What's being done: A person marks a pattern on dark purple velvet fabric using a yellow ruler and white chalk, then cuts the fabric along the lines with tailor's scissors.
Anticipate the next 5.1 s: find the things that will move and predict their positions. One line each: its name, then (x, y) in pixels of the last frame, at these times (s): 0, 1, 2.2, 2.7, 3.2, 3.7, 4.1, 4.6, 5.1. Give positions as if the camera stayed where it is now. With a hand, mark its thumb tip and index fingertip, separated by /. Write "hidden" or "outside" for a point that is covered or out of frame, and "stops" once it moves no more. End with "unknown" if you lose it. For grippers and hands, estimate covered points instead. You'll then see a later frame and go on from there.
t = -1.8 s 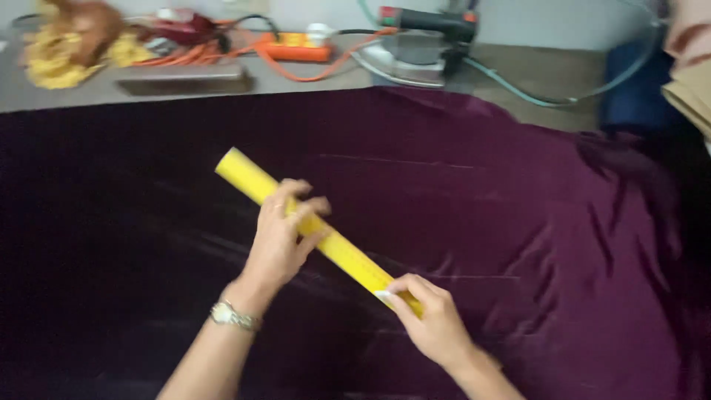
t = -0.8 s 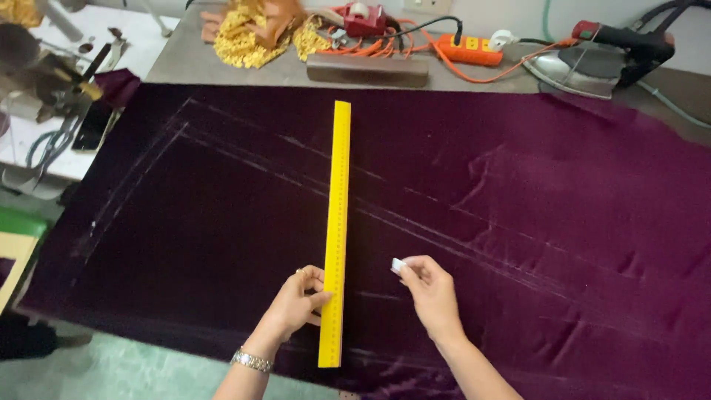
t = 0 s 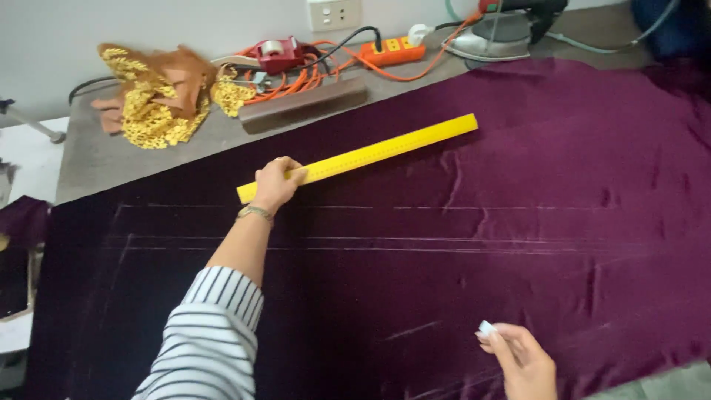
yellow ruler: (358, 159) (264, 304) (284, 308) (289, 317) (286, 315) (286, 311) (289, 314) stops
white tailor's chalk: (487, 329) (380, 333) (367, 346) (362, 355) (357, 359) (353, 367) outside outside outside
left hand: (302, 172)/(301, 174) (279, 356)/(279, 360) (296, 380)/(294, 384) outside outside outside outside outside outside
right hand: (492, 335)/(489, 329) (385, 339)/(383, 330) (372, 350)/(371, 342) (367, 360)/(366, 356) (361, 364)/(361, 361) (355, 370)/(354, 366) outside outside outside

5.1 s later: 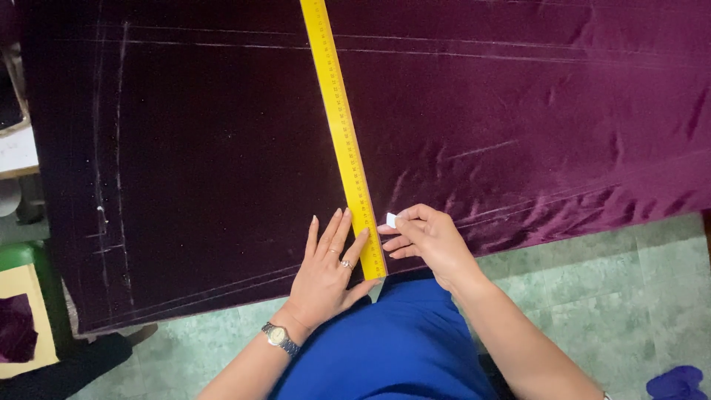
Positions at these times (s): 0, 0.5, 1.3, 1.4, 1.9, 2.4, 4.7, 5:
yellow ruler: (343, 129) (343, 131) (344, 130) (343, 130) (343, 129) (343, 129) (331, 107) (332, 104)
white tailor's chalk: (391, 220) (392, 224) (392, 226) (391, 226) (391, 227) (399, 222) (321, 89) (319, 89)
left hand: (377, 282)/(368, 230) (374, 282)/(368, 234) (378, 284)/(369, 232) (378, 286)/(367, 230) (374, 283)/(369, 235) (377, 282)/(371, 236) (299, 68)/(300, 39) (317, 32)/outside
right hand: (396, 221)/(392, 221) (396, 225)/(391, 224) (395, 226)/(392, 226) (395, 227)/(392, 225) (393, 227)/(389, 227) (402, 222)/(400, 221) (326, 94)/(315, 75) (327, 91)/(315, 73)

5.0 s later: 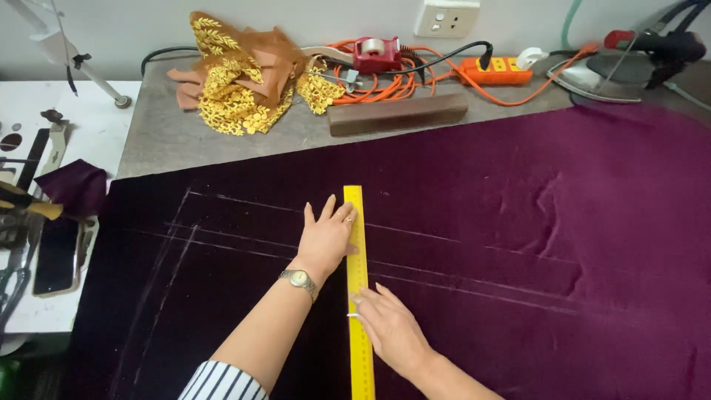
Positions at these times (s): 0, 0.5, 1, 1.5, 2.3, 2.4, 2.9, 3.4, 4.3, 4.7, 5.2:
yellow ruler: (360, 322) (361, 309) (359, 304) (359, 311) (359, 320) (353, 310) (365, 249) (460, 204) (475, 197) (460, 198) (458, 197)
white tailor's chalk: (352, 316) (356, 178) (348, 184) (417, 204) (482, 311) (486, 311) (508, 267) (583, 202) (588, 200) stops
left hand: (354, 247)/(354, 210) (357, 255)/(354, 200) (356, 256)/(353, 198) (355, 256)/(351, 202) (363, 280)/(350, 272) (347, 270)/(337, 266) (300, 247)/(299, 263) (326, 206)/(316, 209) (341, 197)/(339, 204) (332, 202)/(328, 207) (335, 199)/(330, 206)
right hand: (358, 317)/(351, 301) (360, 178)/(359, 175) (350, 181)/(349, 181) (422, 205)/(415, 198) (487, 313)/(480, 314) (490, 312)/(483, 313) (509, 269)/(503, 268) (584, 203)/(588, 199) (591, 201)/(594, 198) stops

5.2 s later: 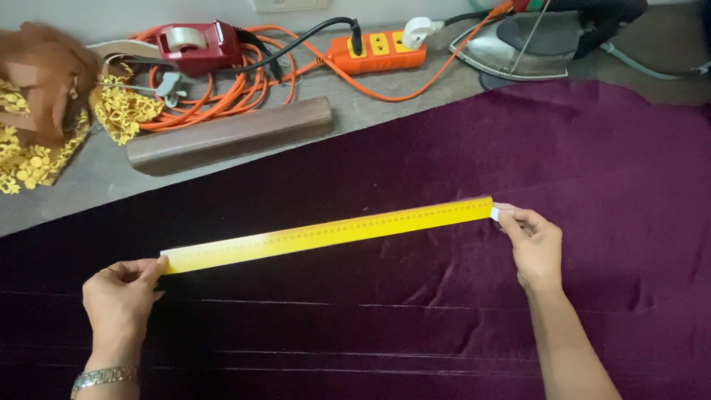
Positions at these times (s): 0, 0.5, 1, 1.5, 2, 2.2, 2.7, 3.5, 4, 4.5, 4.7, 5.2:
yellow ruler: (328, 234) (330, 234) (349, 225) (350, 226) (343, 226) (347, 226) (338, 229) (337, 227) (332, 235) outside outside outside
white tailor's chalk: (495, 213) (495, 215) (235, 227) (172, 242) (403, 200) (417, 193) (362, 210) (534, 271) (501, 336) outside outside outside
left hand: (165, 258)/(160, 267) (167, 260)/(161, 267) (231, 273)/(207, 257) (275, 297)/(262, 252) (273, 290)/(263, 238) (276, 289)/(265, 236) (400, 267)/(396, 233) (308, 243)/(301, 223) (297, 245)/(290, 245) outside outside outside
right hand: (498, 214)/(498, 209) (497, 215)/(497, 211) (241, 226)/(239, 222) (174, 235)/(168, 236) (400, 199)/(398, 200) (420, 192)/(414, 192) (370, 210)/(368, 210) (540, 277)/(532, 263) (504, 342)/(502, 338) outside outside outside

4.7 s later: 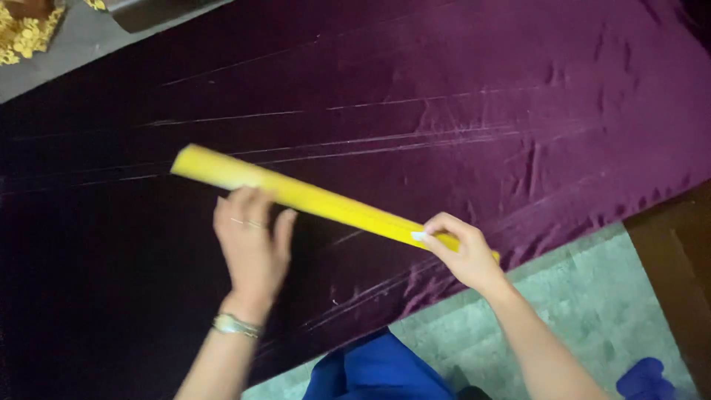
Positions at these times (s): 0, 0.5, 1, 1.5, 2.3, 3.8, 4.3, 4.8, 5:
yellow ruler: (331, 207) (410, 233) (406, 248) (214, 278) (408, 222) (640, 26) outside (618, 3) outside
white tailor's chalk: (419, 236) (469, 295) (466, 305) (335, 340) (495, 316) (707, 79) outside (649, 29) (656, 30)
left hand: (295, 218)/(280, 191) (407, 341)/(417, 300) (359, 342)/(353, 302) (262, 360)/(264, 335) (451, 295)/(449, 289) (628, 82)/(616, 76) (569, 158)/(567, 156) (668, 82)/(656, 69) (683, 84)/(660, 66)
right hand: (422, 238)/(423, 234) (472, 301)/(472, 303) (468, 310)/(468, 312) (337, 341)/(344, 343) (499, 318)/(500, 323) outside/(710, 83) outside (657, 30)/(655, 31) (665, 31)/(658, 35)

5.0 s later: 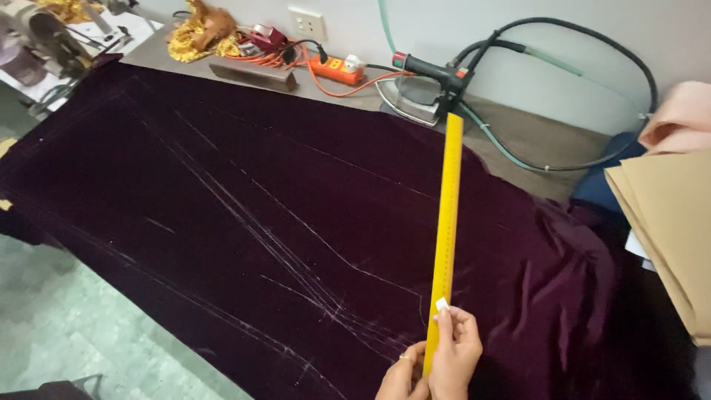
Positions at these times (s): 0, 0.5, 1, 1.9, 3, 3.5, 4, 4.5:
yellow ruler: (444, 247) (400, 246) (386, 245) (414, 246) (512, 256) (520, 263) hidden hidden
white tailor's chalk: (442, 304) (467, 310) (479, 325) (481, 326) (530, 312) (529, 320) (246, 284) (84, 251)
left hand: (429, 377)/(436, 345) (355, 344)/(365, 328) (344, 335)/(353, 324) (385, 339)/(391, 328) (511, 375)/(505, 363) (290, 370)/(298, 363) unknown
right hand: (446, 312)/(444, 311) (472, 317)/(471, 314) (483, 331)/(480, 331) (485, 332)/(480, 332) (534, 313)/(537, 317) (538, 315)/(543, 306) (248, 288)/(248, 288) (81, 253)/(87, 261)

